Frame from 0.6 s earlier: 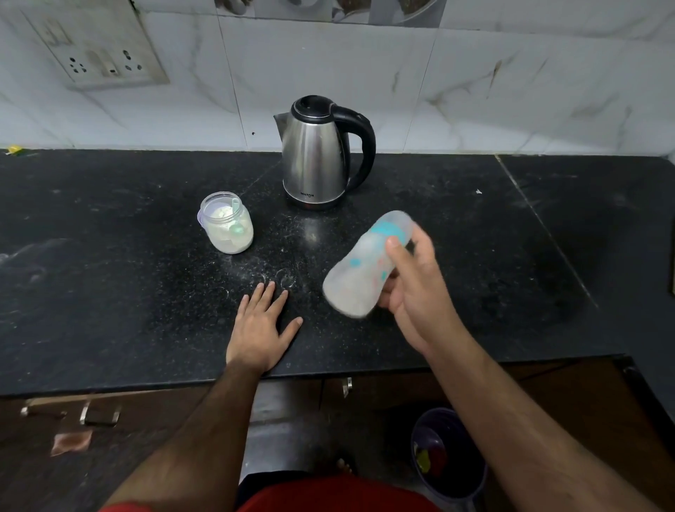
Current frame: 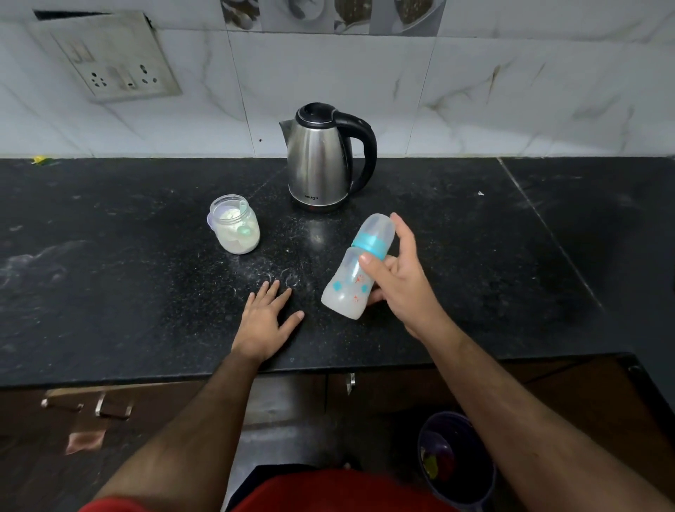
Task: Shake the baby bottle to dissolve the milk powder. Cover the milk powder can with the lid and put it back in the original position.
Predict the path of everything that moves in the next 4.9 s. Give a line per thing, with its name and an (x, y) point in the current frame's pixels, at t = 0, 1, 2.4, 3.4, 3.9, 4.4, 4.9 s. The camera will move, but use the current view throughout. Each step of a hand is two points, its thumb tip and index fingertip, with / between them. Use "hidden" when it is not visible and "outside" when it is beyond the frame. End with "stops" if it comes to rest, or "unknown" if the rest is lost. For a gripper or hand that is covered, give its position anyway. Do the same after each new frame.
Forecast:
baby bottle with blue collar: (358, 267) (339, 255) (333, 189) stops
clear milk powder jar: (235, 225) (235, 225) (235, 225) (235, 224) (242, 231) (253, 152) (272, 146)
left hand: (301, 310)/(287, 288) (322, 266)/(329, 257) (280, 259)/(282, 242) (235, 242)/(225, 209) (242, 239)/(237, 215) (252, 155)/(251, 139) (224, 187)/(214, 181)
right hand: (361, 258)/(394, 215) (335, 270)/(341, 244) (302, 243)/(313, 217) (246, 246)/(249, 216) (259, 261)/(258, 228) (248, 192)/(255, 139) (259, 174)/(279, 133)

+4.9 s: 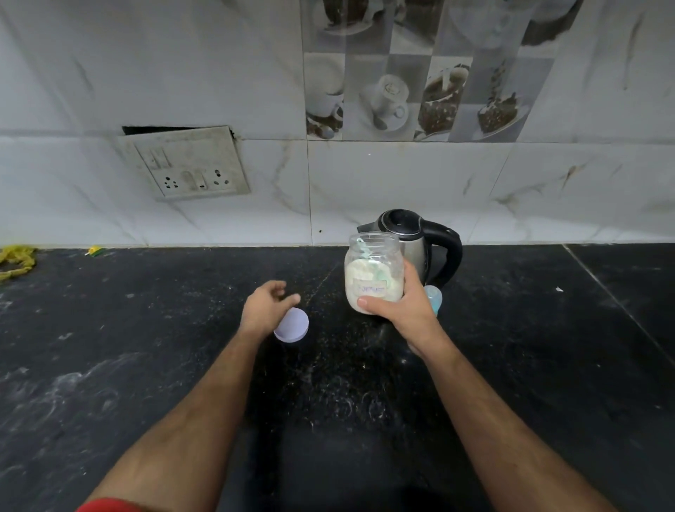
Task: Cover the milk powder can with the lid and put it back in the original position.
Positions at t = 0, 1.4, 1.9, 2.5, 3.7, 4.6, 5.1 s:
clear milk powder jar: (374, 273) (379, 299) (385, 307) (371, 321) (371, 332) (377, 332) (374, 360)
lavender round lid: (291, 325) (375, 246) (387, 262) (379, 278) (375, 286) (375, 296) (375, 335)
left hand: (299, 299)/(284, 287) (366, 247)/(382, 244) (385, 237)/(406, 249) (394, 259)/(390, 271) (392, 283)/(384, 284) (348, 295)/(369, 304) (362, 341)/(367, 327)
right hand: (359, 305)/(382, 261) (367, 329)/(390, 280) (370, 333)/(393, 282) (354, 342)/(380, 291) (349, 360)/(379, 297) (363, 365)/(390, 308) (370, 382)/(377, 338)

